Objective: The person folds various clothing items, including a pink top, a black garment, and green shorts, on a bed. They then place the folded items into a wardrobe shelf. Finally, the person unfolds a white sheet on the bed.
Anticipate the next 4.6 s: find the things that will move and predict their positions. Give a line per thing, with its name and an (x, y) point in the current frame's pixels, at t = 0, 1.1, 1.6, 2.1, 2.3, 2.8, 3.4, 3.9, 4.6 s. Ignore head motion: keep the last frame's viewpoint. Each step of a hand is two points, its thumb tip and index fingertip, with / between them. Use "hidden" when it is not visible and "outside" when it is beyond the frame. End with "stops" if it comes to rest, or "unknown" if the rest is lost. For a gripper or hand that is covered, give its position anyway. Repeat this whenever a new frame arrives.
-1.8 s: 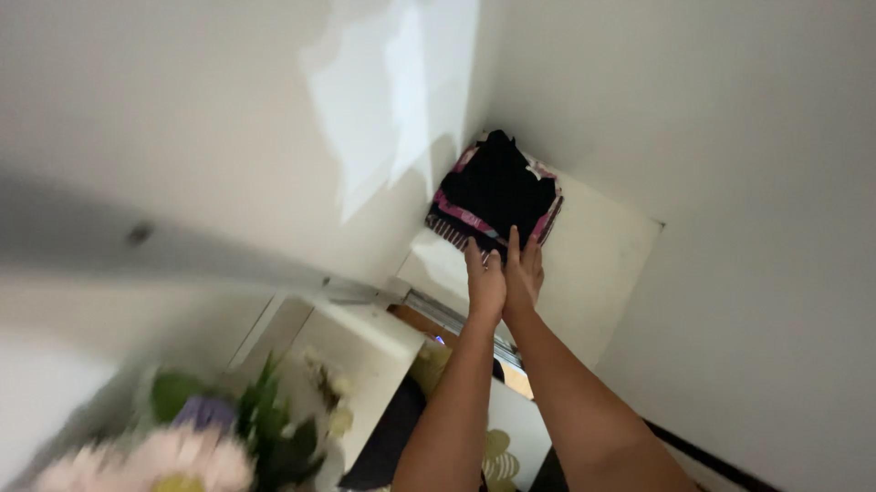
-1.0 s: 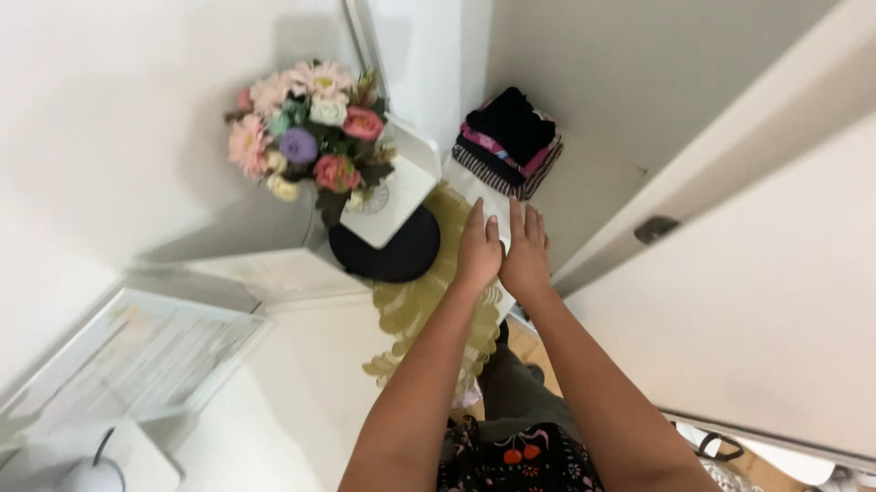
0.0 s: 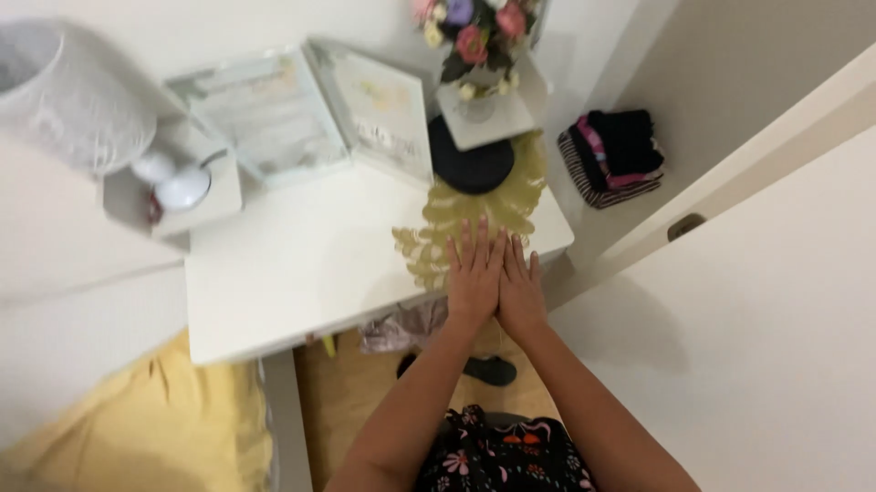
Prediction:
left hand: (495, 262)/(500, 226) outside outside outside outside outside outside outside outside
right hand: (485, 296)/(492, 247) outside outside outside outside outside outside outside outside

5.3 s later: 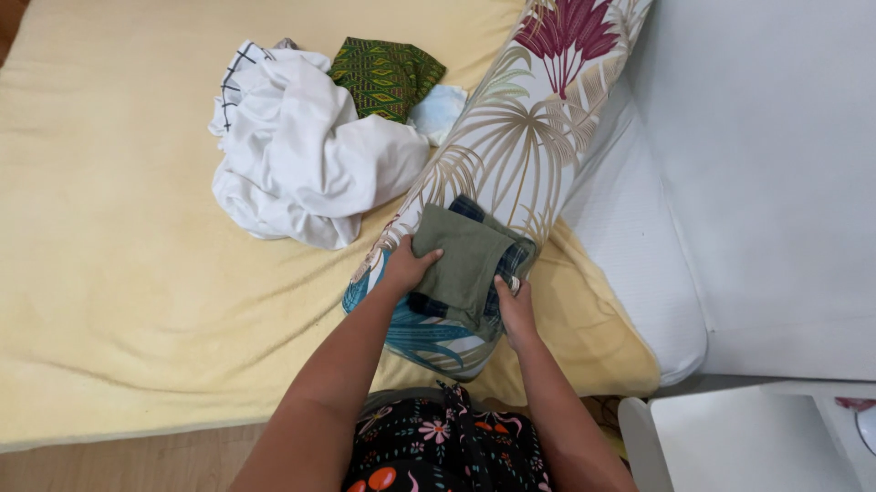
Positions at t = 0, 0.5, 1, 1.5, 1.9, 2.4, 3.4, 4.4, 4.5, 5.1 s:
folded olive green and plaid shorts: (467, 265) (467, 266) (458, 270) (442, 306) (445, 343) (467, 460) outside outside outside outside
left hand: (441, 252)/(417, 239) (445, 256)/(419, 240) (426, 263)/(413, 246) (406, 286)/(405, 265) (410, 315)/(419, 301) (441, 442)/(455, 421) outside outside outside outside
right hand: (497, 277)/(505, 275) (497, 273)/(505, 267) (462, 296)/(480, 276) (440, 331)/(465, 318) (442, 376)/(463, 371) outside outside outside outside outside

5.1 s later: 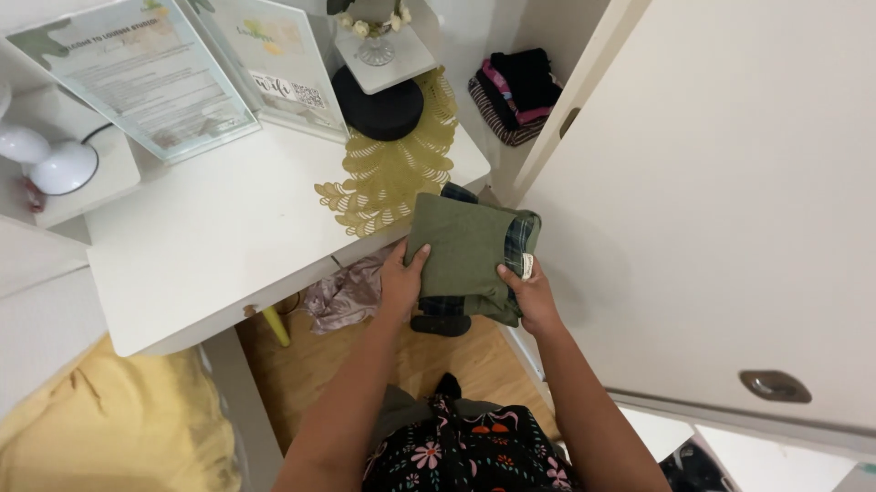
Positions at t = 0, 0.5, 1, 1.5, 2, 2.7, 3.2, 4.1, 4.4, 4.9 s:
folded olive green and plaid shorts: (472, 256) (492, 219) (454, 165) (423, 147) (467, 97) (495, 34) (513, 20) (524, 21) (504, 16) (504, 16)
left hand: (427, 246)/(421, 234) (445, 212)/(440, 203) (423, 164)/(419, 159) (406, 150)/(410, 145) (443, 126)/(443, 114) (477, 99)/(473, 91) (494, 88)/(488, 94) (491, 107)/(489, 101) (489, 110)/(489, 102) (474, 81)/(480, 68)
right hand: (501, 268)/(506, 252) (516, 244)/(524, 235) (488, 205)/(504, 198) (466, 192)/(477, 189) (506, 156)/(530, 150) (529, 87)/(556, 50) (545, 75)/(561, 39) (497, 107)/(510, 81) (495, 112)/(509, 84) (480, 83)/(491, 51)

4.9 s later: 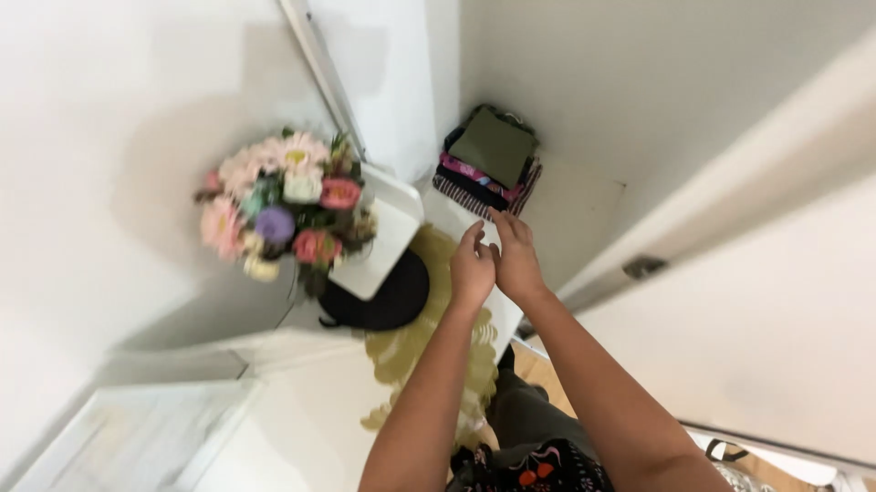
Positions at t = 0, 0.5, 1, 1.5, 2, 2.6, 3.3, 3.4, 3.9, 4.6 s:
white sliding wardrobe door: (725, 191) (725, 191) (725, 191) (725, 191) (725, 191) (725, 191) (725, 191) (725, 191) (725, 191) (646, 212)
left hand: (484, 244)/(480, 221) (562, 301)/(568, 270) (634, 330)/(632, 300) (638, 328)/(628, 301) (570, 321)/(579, 299) (556, 322)/(578, 325) (556, 314)/(570, 317) (545, 327)/(563, 326) (573, 293)/(561, 273) (520, 336)/(517, 321)
right hand: (494, 248)/(493, 209) (572, 314)/(583, 273) (634, 347)/(656, 303) (641, 358)/(647, 307) (589, 370)/(606, 306) (580, 371)/(598, 317) (585, 349)/(582, 300) (572, 367)/(577, 316) (577, 327)/(599, 300) (527, 355)/(521, 331)

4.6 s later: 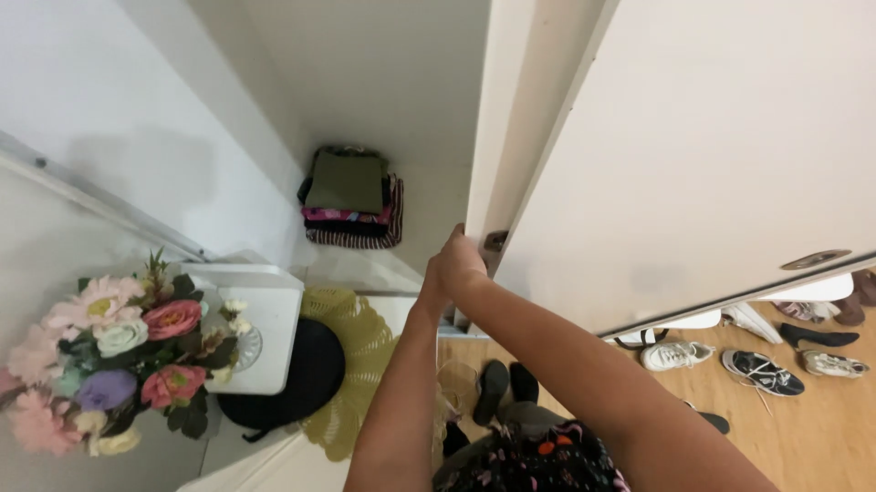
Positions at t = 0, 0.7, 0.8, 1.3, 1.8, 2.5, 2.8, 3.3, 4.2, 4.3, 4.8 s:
white sliding wardrobe door: (523, 123) (531, 182) (514, 203) (528, 210) (502, 165) (507, 155) (484, 134) (487, 118) (451, 127) (452, 128) (498, 98)
left hand: (471, 265)/(467, 252) (456, 307)/(446, 281) (447, 320)/(442, 314) (451, 304)/(443, 281) (440, 255)/(433, 222) (442, 198)/(411, 173) (399, 175)/(368, 151) (342, 159)/(365, 142) (378, 168)/(344, 138) (372, 167)/(349, 138) (401, 208)/(384, 182)
right hand: (472, 281)/(464, 261) (445, 304)/(444, 299) (440, 330)/(440, 324) (438, 308)/(438, 300) (435, 283)/(425, 251) (433, 259)/(435, 198) (384, 241)/(388, 172) (365, 237)/(374, 171) (362, 217)/(364, 157) (364, 199)/(367, 167) (383, 205)/(382, 190)

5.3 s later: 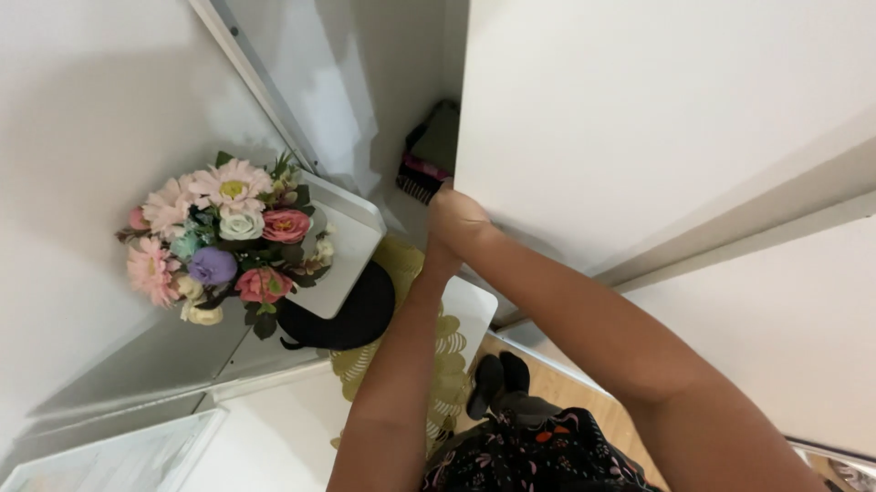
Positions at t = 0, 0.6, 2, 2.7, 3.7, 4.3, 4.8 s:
white sliding wardrobe door: (630, 130) (604, 117) (568, 110) (531, 92) (566, 125) stops
left hand: (475, 238)/(460, 209) (449, 242)/(429, 216) (462, 210)/(450, 196) (443, 204)/(417, 176) (457, 230)/(448, 202) (680, 329)/(709, 319) (856, 412)/outside
right hand: (456, 231)/(457, 219) (433, 213)/(434, 205) (414, 211)/(429, 159) (381, 203)/(391, 151) (459, 239)/(448, 202) (700, 340)/(706, 304) (862, 427)/outside

